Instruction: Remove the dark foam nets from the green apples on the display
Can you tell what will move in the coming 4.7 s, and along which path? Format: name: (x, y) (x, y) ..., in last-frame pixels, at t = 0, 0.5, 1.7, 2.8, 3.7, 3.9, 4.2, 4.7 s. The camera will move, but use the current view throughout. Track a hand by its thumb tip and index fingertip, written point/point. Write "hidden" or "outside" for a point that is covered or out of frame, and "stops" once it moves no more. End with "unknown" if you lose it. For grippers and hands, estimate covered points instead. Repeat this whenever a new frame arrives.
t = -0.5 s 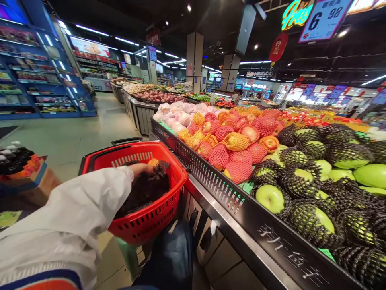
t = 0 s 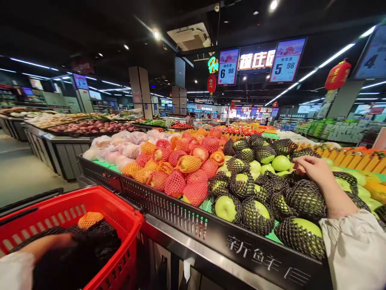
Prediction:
bunch of black foam nets: hidden (141, 136) (235, 145) stops
black foam net: hidden hidden hidden (281, 151) (292, 160) (287, 155) (283, 150) (297, 143)
right hand: (292, 161)/(292, 163) (294, 162)/(293, 165) (275, 154)/(277, 147) (285, 153)/(289, 147) (295, 141)/(296, 150) unknown

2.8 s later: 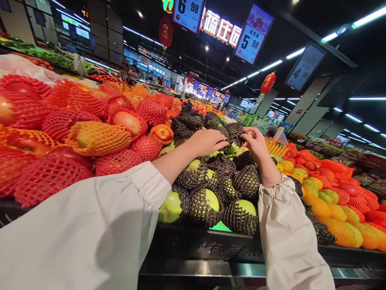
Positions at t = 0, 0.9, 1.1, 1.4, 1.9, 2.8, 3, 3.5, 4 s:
black foam net: (236, 133) (244, 144) (241, 138) (238, 133) (251, 127) (237, 143) (235, 146) (234, 147) (232, 140)
green apple: hidden (208, 155) (208, 152) (208, 150) (212, 149) (228, 138) (227, 143) (226, 148) (227, 140)
left hand: (228, 144)/(219, 147) (207, 159)/(209, 154) (205, 164)/(208, 155) (204, 165)/(206, 155) (211, 154)/(213, 144) (227, 144)/(232, 131) (226, 148)/(234, 136) (222, 163)/(236, 140) (230, 155)/(231, 128)
right hand: (240, 136)/(244, 130) (251, 124)/(248, 134) unknown

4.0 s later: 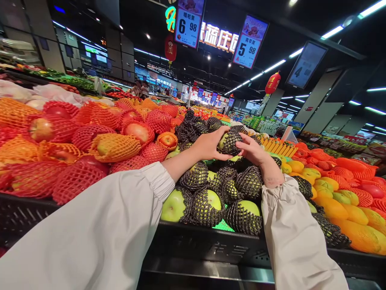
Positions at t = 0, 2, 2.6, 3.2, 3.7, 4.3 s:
black foam net: (232, 143) (245, 133) (241, 135) (232, 155) hidden hidden
green apple: (227, 143) (245, 134) (242, 137) (231, 155) hidden hidden
green apple: hidden (211, 152) (214, 150) (213, 137) (235, 142) (239, 138)
left hand: (231, 157)/(230, 131) (205, 169)/(209, 160) (214, 157)/(213, 144) (214, 145)/(213, 132) (228, 149)/(238, 136) (216, 130)/(213, 119)
right hand: (235, 143)/(233, 137) (244, 132)/(245, 132) (234, 144)/(249, 130) (233, 165)/(229, 146) (225, 153)/(230, 136) (227, 147)/(238, 132)

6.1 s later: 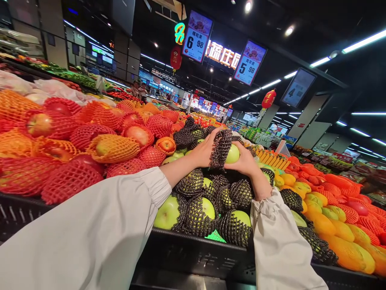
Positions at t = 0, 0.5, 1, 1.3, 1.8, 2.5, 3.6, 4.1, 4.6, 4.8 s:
green apple: (230, 154) (223, 151) (220, 145) (222, 148) (223, 150) (232, 148) (247, 140) (226, 155) (224, 148) (228, 155)
black foam net: (220, 149) (224, 150) (223, 144) (225, 147) (227, 147) (234, 141) (249, 133) (232, 154) (226, 148) (227, 152)
left hand: (224, 162)/(229, 134) (218, 158)/(222, 142) (221, 154)/(216, 128) (220, 158)/(223, 138) (217, 159)/(224, 137) (220, 145)/(222, 134) (223, 149)/(233, 130) (221, 166)/(235, 137) (220, 160)/(225, 129) (223, 168)/(233, 138)
right hand: (223, 165)/(227, 147) (230, 156)/(234, 148) (235, 146)/(235, 153) (235, 151)/(238, 145) (232, 148)/(233, 142) (232, 156)/(235, 141) (248, 144)/(245, 139) (224, 162)/(227, 140) (224, 165)/(233, 130) (220, 169)/(225, 137)

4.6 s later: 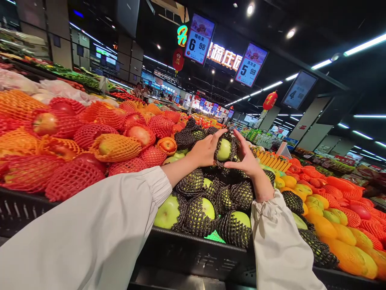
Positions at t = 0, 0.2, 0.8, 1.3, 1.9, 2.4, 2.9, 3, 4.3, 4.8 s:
green apple: (224, 149) (228, 156) (241, 146) (240, 146) (240, 146) (240, 146) (239, 147) (233, 149) (239, 148) (239, 148)
black foam net: (227, 148) (227, 153) (242, 147) (241, 148) (242, 147) (242, 147) (241, 148) (232, 148) (240, 146) (240, 146)
left hand: (221, 161)/(226, 130) (223, 168)/(233, 139) (204, 175)/(201, 167) (202, 176)/(198, 166) (207, 173)/(210, 159) (214, 170)/(213, 159) (204, 160)/(204, 159) (218, 161)/(224, 141) (196, 164)/(191, 153) (197, 165)/(188, 150)
right hand: (225, 165)/(234, 131) (220, 170)/(225, 138) (231, 149)/(246, 137) (229, 150)/(245, 137) (229, 150)/(245, 136) (229, 150)/(245, 136) (228, 152)/(244, 136) (224, 159)/(236, 138) (228, 150)/(235, 142) (227, 151)/(233, 144)

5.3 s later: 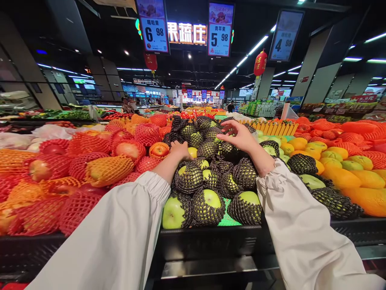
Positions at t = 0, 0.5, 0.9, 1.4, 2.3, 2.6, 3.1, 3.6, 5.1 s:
green apple: (191, 153) (191, 153) (192, 152) (186, 141) (185, 140) (175, 123) (173, 122) (174, 120) (174, 128)
left hand: (194, 161)/(186, 147) (194, 161)/(187, 149) (193, 161)/(187, 147) (187, 148)/(183, 133) (186, 147)/(182, 134) (180, 132)/(166, 117) (178, 129)/(161, 114) (179, 129)/(162, 113) (185, 132)/(166, 124)
right hand: (217, 137)/(221, 127) (216, 137)/(221, 127) (216, 140)/(220, 131) (217, 140)/(219, 131) (196, 148)/(197, 134) (191, 154)/(190, 138) (191, 160)/(189, 153) (189, 161)/(191, 153) (188, 149)/(194, 139)

